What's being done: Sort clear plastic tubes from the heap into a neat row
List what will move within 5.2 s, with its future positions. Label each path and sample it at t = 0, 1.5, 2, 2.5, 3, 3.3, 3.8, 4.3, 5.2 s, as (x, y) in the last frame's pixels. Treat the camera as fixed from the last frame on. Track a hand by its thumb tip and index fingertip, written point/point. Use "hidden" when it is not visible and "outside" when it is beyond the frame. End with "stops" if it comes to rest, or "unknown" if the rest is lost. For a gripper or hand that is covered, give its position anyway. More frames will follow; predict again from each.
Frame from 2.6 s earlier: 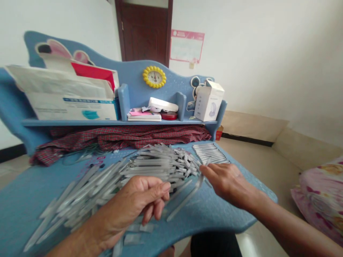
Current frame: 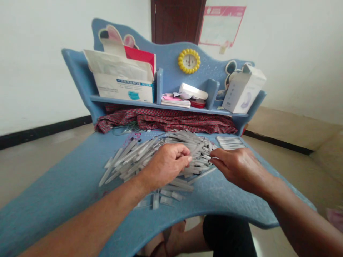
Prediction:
clear plastic pen tube: hidden (176, 129) (179, 136) (177, 143) (180, 146) (182, 148) (185, 152) (192, 150) (192, 156)
thin black pen refill: hidden hidden (195, 146) (215, 137) (214, 140) (214, 140) (212, 147) (206, 146) hidden
left hand: (191, 159)/(191, 164) (176, 138)/(176, 139) (177, 143)/(178, 145) (175, 146)/(178, 146) (177, 150)/(181, 152) (177, 150)/(179, 152) (183, 154)/(185, 157) (190, 151)/(192, 151) (194, 153)/(193, 151)
right hand: (213, 161)/(214, 164) (201, 151)/(198, 151) (210, 145)/(208, 152) (237, 138)/(235, 142) (236, 139)/(235, 144) (237, 139)/(235, 145) (232, 142)/(232, 150) (210, 151)/(203, 147) (202, 171)/(205, 175)

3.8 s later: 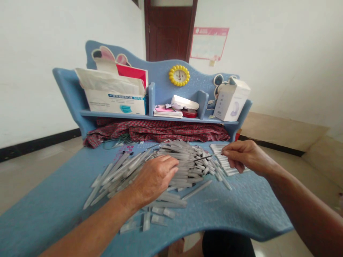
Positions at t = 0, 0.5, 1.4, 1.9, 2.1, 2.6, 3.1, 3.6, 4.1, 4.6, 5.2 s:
clear plastic pen tube: (178, 164) (184, 163) (185, 169) (189, 175) (190, 176) (194, 179) (196, 182) stops
small black end plug: hidden hidden hidden (207, 171) (208, 171) (209, 174) (210, 178) (210, 179) (211, 183) (210, 183) (209, 181)
left hand: (176, 168)/(179, 170) (183, 164)/(184, 164) (186, 166)/(186, 164) (188, 177)/(188, 178) (188, 181)/(189, 184) (187, 184)/(191, 188) (189, 188)/(192, 193) (189, 189)/(191, 194) (192, 195)/(192, 198) (191, 197)/(192, 198) (190, 192)/(189, 195)
right hand: (224, 153)/(225, 160) (203, 163)/(196, 159) (197, 184)/(200, 187) (207, 176)/(207, 174) (208, 176)/(208, 171) (211, 180)/(209, 180) (215, 181)/(209, 183) (215, 182)/(209, 186) (215, 187)/(210, 191) (212, 188)/(210, 192) (209, 185)/(210, 186)

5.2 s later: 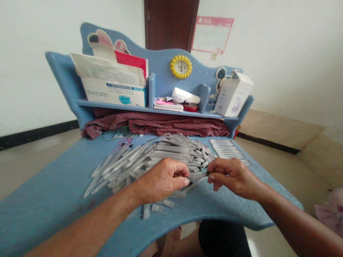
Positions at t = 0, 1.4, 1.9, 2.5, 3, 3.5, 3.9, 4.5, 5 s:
clear plastic pen tube: (195, 176) (193, 175) (189, 163) (182, 155) (168, 151) (170, 154) stops
clear pen cap: hidden hidden hidden hidden hidden hidden hidden (188, 182) (194, 177)
left hand: (189, 184)/(188, 187) (186, 182)/(186, 185) (178, 166)/(180, 170) (178, 156)/(175, 157) (175, 150)/(173, 152) (176, 154)/(174, 156) (176, 154)/(175, 157) (178, 152)/(175, 153) (179, 151)/(177, 151)
right hand: (208, 177)/(208, 178) (203, 177)/(212, 189) (196, 163)/(206, 180) (197, 164)/(205, 174) (196, 187)/(200, 191) (173, 214)/(179, 216) (173, 211)/(174, 208) (188, 187)/(188, 188) (191, 179)/(196, 179)

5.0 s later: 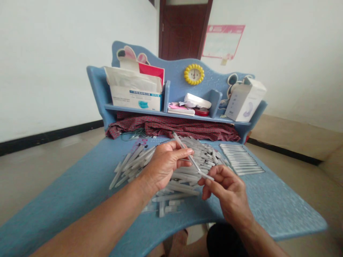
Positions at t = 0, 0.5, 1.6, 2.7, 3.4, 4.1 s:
clear plastic pen tube: (187, 153) (193, 159) (207, 151) (258, 175) (249, 174) (250, 171)
left hand: (194, 151)/(191, 151) (197, 157)/(194, 160) (196, 150)/(192, 163) (211, 179)/(202, 191) (205, 173)/(195, 184) (198, 178)/(191, 187)
right hand: (204, 178)/(209, 179) (203, 182)/(203, 182) (206, 186)/(201, 174) (262, 178)/(254, 181) (257, 176)/(253, 178) (243, 185)/(241, 184)

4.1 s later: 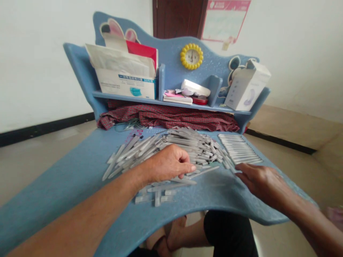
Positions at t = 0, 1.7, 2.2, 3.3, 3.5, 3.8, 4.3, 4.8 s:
clear plastic pen tube: hidden hidden (176, 132) (178, 135) (178, 136) (179, 139) (183, 144) (184, 145)
thin black pen refill: hidden hidden hidden hidden (199, 144) (211, 143) (217, 143) (217, 143)
left hand: (194, 169)/(186, 178) (189, 160)/(190, 164) (176, 138)/(177, 137) (175, 141)/(178, 140) (174, 142)/(178, 142) (175, 144)/(177, 143) (179, 148)/(183, 148) (181, 150)/(185, 150)
right hand: (239, 175)/(237, 173) (215, 161)/(214, 167) (210, 163)/(211, 166) (204, 147)/(203, 150) (210, 144)/(209, 148) (228, 142)/(229, 146) (242, 142)/(242, 147) (243, 141)/(242, 146)

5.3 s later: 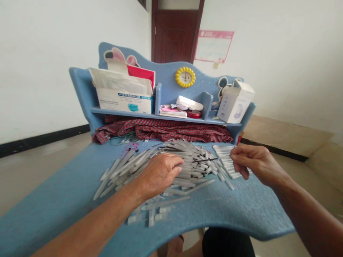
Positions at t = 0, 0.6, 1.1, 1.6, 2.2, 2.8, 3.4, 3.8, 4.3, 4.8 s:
clear plastic pen tube: (183, 164) (195, 167) (194, 167) (194, 169) (198, 176) (198, 180) (197, 180) (197, 180) (200, 184) (200, 184)
small black end plug: hidden hidden hidden hidden (207, 175) (207, 179) (206, 179) (206, 179) (208, 184) (209, 183)
left hand: (181, 168)/(185, 169) (190, 173)/(195, 173) (191, 172)/(196, 170) (191, 174)/(195, 171) (193, 185)/(196, 188) (191, 186)/(191, 193) (191, 187)/(193, 193) (190, 187)/(190, 194) (194, 194)/(194, 199) (195, 196)/(195, 200)
right hand: (230, 157)/(232, 161) (203, 165)/(208, 171) (209, 173)/(207, 177) (210, 173)/(207, 176) (212, 178)/(210, 181) (212, 181)/(211, 185) (212, 181)/(213, 186) (209, 181)/(209, 186) (211, 189)/(210, 190) (211, 188)/(208, 189)

